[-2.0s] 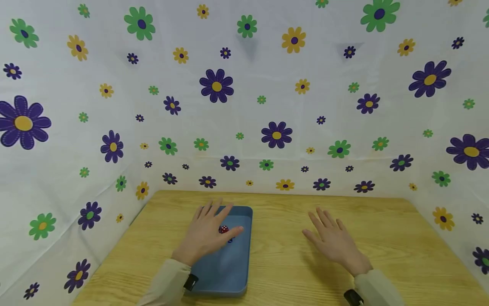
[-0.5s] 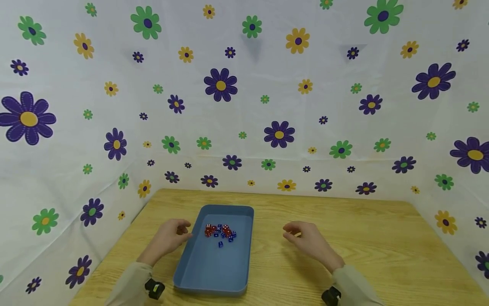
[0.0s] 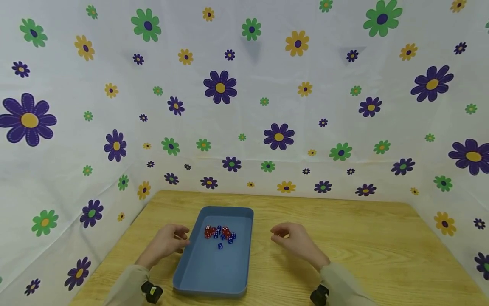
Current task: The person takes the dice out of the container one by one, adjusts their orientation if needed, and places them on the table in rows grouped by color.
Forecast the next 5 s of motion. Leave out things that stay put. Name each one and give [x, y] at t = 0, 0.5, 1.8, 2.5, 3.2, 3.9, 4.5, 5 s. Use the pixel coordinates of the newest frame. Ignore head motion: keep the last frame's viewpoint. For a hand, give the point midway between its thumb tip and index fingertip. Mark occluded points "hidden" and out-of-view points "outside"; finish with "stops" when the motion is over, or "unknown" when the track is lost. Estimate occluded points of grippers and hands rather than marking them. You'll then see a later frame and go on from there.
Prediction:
red die: [228, 234] [228, 234] [228, 234] [227, 229] [226, 224] [249, 220] [276, 219] [275, 224]
right hand: [262, 229] [244, 221] [221, 232] [218, 232] [218, 221] [241, 217] [265, 217] [264, 220]

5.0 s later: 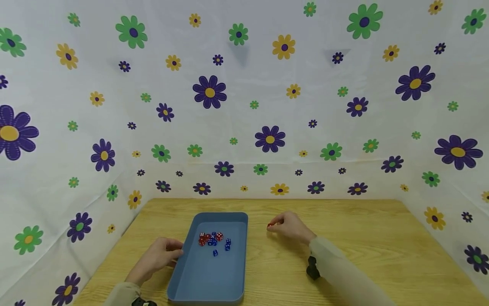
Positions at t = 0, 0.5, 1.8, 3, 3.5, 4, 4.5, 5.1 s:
red die: [219, 236] [219, 236] [219, 236] [219, 236] [219, 235] [220, 230] [220, 224] [245, 221]
right hand: [259, 223] [256, 227] [225, 215] [213, 231] [213, 232] [211, 229] [212, 224] [236, 219]

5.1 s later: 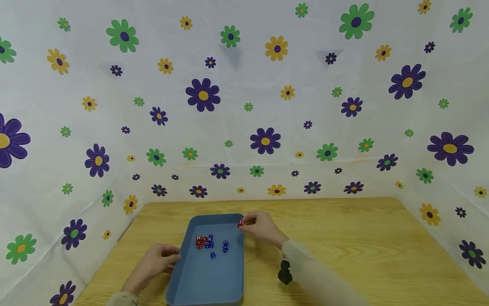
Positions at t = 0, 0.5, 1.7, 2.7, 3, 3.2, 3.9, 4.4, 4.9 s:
red die: [241, 224] [260, 222] [279, 230] stops
right hand: [232, 222] [250, 220] [268, 229] [264, 218] [251, 216] [243, 216] [212, 226] [197, 232] [197, 235]

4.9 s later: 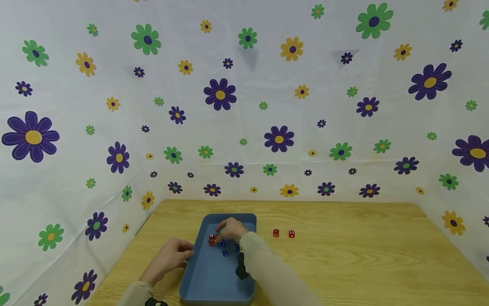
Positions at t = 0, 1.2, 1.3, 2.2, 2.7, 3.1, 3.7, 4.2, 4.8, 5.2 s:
red die: [216, 237] [222, 231] [222, 231] [235, 220] [259, 218] [278, 216] [302, 223] [308, 225] stops
right hand: [210, 231] [216, 230] [216, 229] [226, 220] [249, 218] [267, 214] [289, 221] [295, 223] stops

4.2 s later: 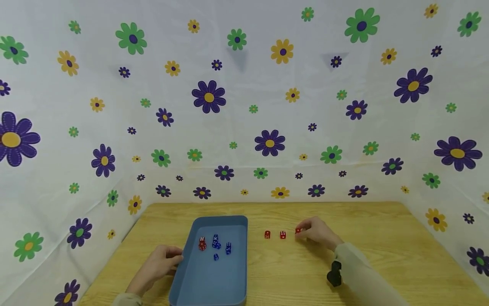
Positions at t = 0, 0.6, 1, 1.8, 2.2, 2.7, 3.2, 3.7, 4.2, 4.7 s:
right hand: [285, 228] [286, 230] [286, 230] [288, 225] [280, 226] [259, 229] [235, 225] [216, 225] [201, 236] [194, 243]

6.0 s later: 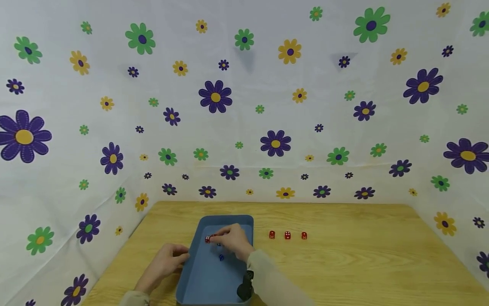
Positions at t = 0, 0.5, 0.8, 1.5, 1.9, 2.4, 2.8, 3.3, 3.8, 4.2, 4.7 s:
red die: [212, 237] [225, 223] [244, 218] [291, 223] [311, 228] [320, 234] [322, 234] [322, 235] [322, 235] [323, 237] hidden
right hand: [206, 232] [218, 220] [235, 215] [280, 220] [298, 224] [306, 231] [310, 232] [310, 231] [310, 231] [306, 221] [281, 222]

